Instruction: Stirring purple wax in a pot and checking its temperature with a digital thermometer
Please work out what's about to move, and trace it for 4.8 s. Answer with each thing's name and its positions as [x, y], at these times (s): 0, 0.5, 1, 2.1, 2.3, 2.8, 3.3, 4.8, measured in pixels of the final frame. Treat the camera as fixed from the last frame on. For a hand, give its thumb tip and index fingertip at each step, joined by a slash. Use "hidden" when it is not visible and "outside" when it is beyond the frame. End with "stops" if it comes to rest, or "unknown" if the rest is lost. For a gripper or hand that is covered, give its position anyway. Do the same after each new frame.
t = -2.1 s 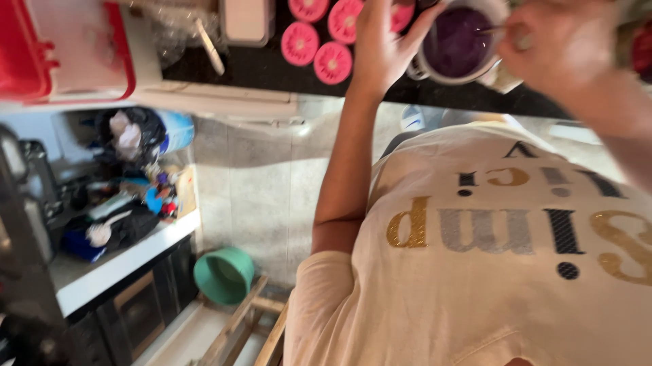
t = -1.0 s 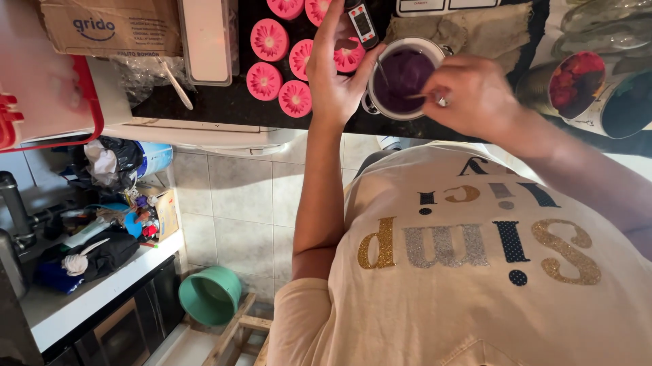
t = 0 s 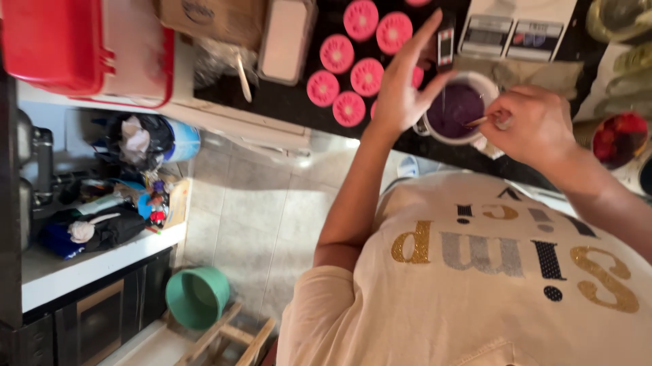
digital probe thermometer: [445, 59] [447, 66] [451, 58] [439, 52] [439, 50] [440, 53] [440, 52] [431, 59]
wooden stirring stick: [478, 122] [490, 119] [487, 102] [477, 122] [484, 96] [471, 101] [468, 120] [476, 122]
left hand: [456, 72]/[434, 21] [459, 80]/[441, 26] [465, 71]/[439, 18] [456, 64]/[420, 11] [454, 63]/[419, 10] [457, 65]/[420, 14] [456, 64]/[419, 14] [445, 73]/[409, 35]
right hand: [491, 112]/[490, 114] [500, 104]/[496, 114] [497, 99]/[495, 99] [485, 120]/[480, 118] [492, 95]/[486, 93] [482, 104]/[478, 102] [475, 120]/[470, 121] [486, 116]/[481, 114]

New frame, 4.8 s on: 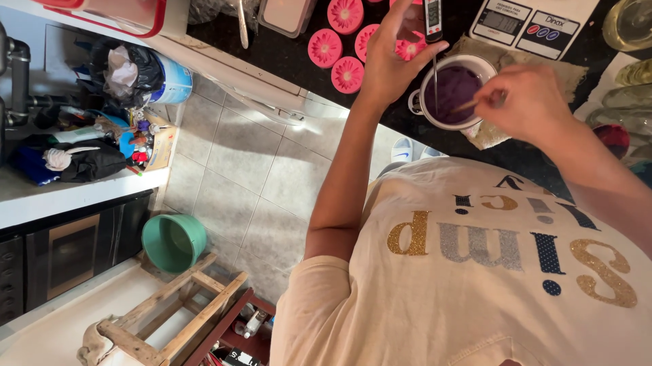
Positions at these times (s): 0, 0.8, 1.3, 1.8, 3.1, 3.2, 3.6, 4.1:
wooden stirring stick: [466, 106] [473, 78] [481, 71] [453, 98] [469, 111] [486, 91] [481, 85] [466, 88]
left hand: [445, 46]/outside [441, 44]/[417, 0] [441, 48]/[418, 5] [442, 48]/[420, 18] stops
right hand: [476, 101]/[473, 98] [490, 78]/[482, 79] [501, 76]/[493, 74] [462, 100]/[459, 101] [481, 103]/[477, 105] [496, 84]/[495, 86] [495, 81]/[487, 82] [475, 93]/[467, 90]

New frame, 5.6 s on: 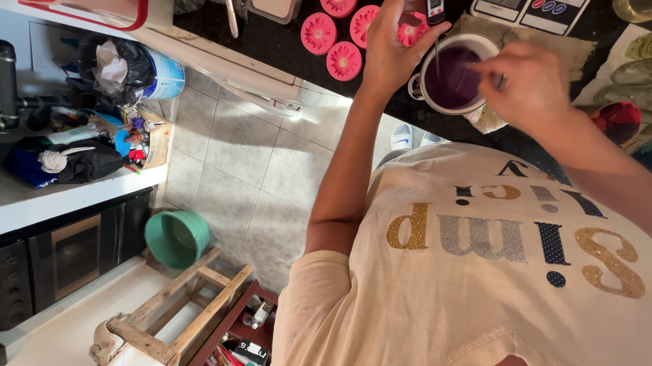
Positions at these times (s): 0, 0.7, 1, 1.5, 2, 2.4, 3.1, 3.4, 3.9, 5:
wooden stirring stick: [470, 65] [476, 59] [487, 71] [468, 65] [462, 92] [465, 94] [462, 70] [468, 59] [461, 86] [457, 82]
right hand: [481, 70]/[468, 65] [491, 61]/[481, 56] [500, 67]/[492, 65] [485, 69]/[467, 64] [475, 91]/[464, 86] [477, 91]/[469, 89] [477, 75]/[466, 70] [485, 60]/[475, 56] [475, 86]/[466, 81] [474, 84]/[460, 82]

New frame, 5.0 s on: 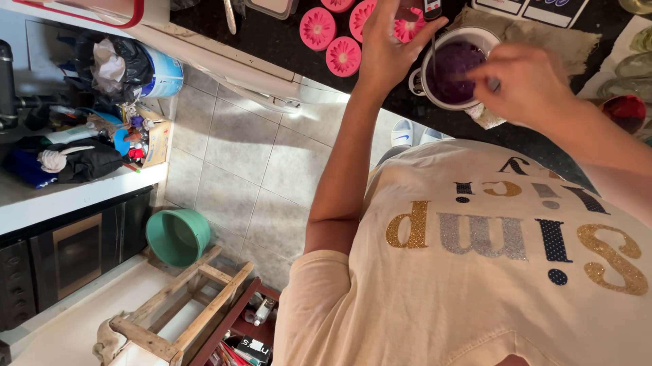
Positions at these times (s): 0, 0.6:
wooden stirring stick: [459, 76] [478, 51]
right hand: [476, 78]/[463, 76] [498, 50]/[485, 44]

